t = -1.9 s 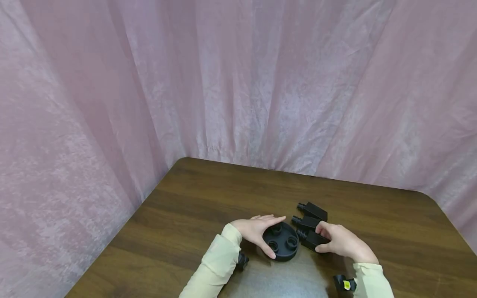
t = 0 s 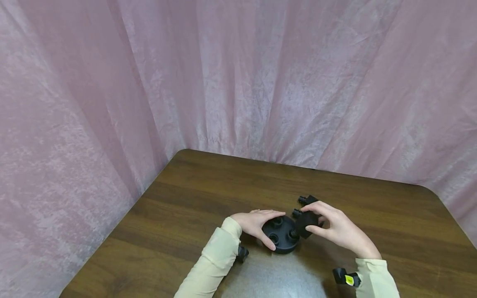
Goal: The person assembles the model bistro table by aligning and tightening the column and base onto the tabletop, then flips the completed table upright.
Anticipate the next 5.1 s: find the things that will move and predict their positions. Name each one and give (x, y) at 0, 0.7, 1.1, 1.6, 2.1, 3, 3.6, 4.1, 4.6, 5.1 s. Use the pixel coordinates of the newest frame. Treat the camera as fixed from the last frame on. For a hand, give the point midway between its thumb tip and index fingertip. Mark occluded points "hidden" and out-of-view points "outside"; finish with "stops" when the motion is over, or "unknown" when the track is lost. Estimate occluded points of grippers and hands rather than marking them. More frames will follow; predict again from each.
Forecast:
black square leg with threaded end: (306, 223) (300, 225) (294, 224) (298, 225) (300, 227) (299, 230) (299, 230) (298, 230) (295, 232) (293, 231)
right hand: (300, 219) (299, 216) (299, 216) (300, 217) (301, 221) (302, 225) (302, 225) (299, 227) (293, 230) (293, 226)

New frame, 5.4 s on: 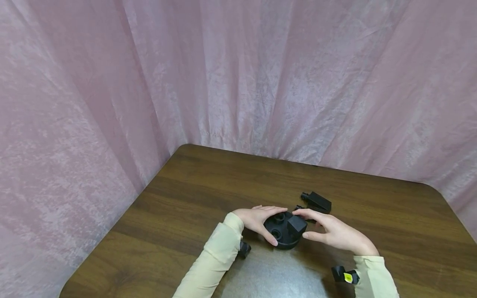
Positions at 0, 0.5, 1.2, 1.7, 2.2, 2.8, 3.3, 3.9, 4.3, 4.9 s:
right hand: (295, 222) (295, 221) (294, 220) (294, 215) (297, 211) (297, 214) (300, 216) stops

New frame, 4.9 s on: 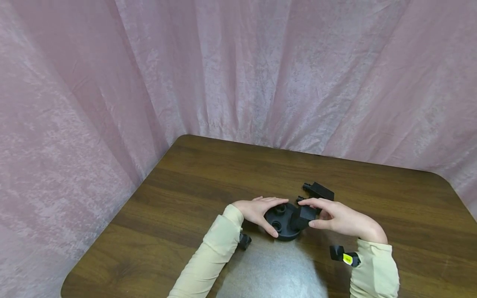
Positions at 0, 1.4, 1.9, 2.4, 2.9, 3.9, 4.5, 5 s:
black round top with three sockets: (283, 221) (283, 222) (282, 221) (282, 217) (281, 212) (284, 207) stops
black square leg with threaded end: (303, 218) (302, 219) (302, 218) (300, 212) (299, 206) (291, 189) stops
black square leg with threaded end: (307, 203) (307, 203) (307, 203) (314, 206) (324, 205) (308, 207) (301, 208) (301, 208)
right hand: (301, 214) (302, 214) (311, 206) (314, 208) (322, 204) (302, 201) stops

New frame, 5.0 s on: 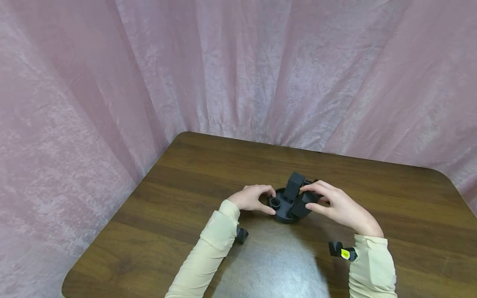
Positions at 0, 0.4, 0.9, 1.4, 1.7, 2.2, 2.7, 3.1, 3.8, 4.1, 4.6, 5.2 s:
black square leg with threaded end: (303, 204) (304, 204) (302, 205) (301, 205) (300, 208) (299, 208) (293, 206) (294, 207) (295, 202) (298, 204) (300, 208) (300, 208)

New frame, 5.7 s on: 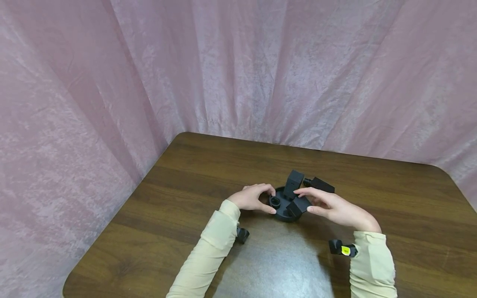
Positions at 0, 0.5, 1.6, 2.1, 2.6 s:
black square leg with threaded end: (293, 185) (293, 185) (285, 180) (281, 179) (281, 178)
black square leg with threaded end: (299, 207) (298, 208) (300, 197) stops
right hand: (299, 200) (298, 203) (303, 192) (312, 191) (321, 179)

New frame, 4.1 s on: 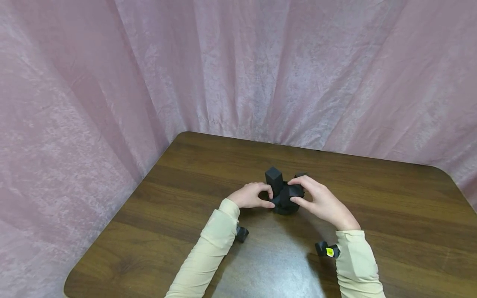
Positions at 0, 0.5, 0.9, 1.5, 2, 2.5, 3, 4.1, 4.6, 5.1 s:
black square leg with threaded end: (288, 196) (288, 201) (285, 202) (281, 201) (280, 197) (281, 197) (282, 196) (286, 202) (284, 202) (282, 204)

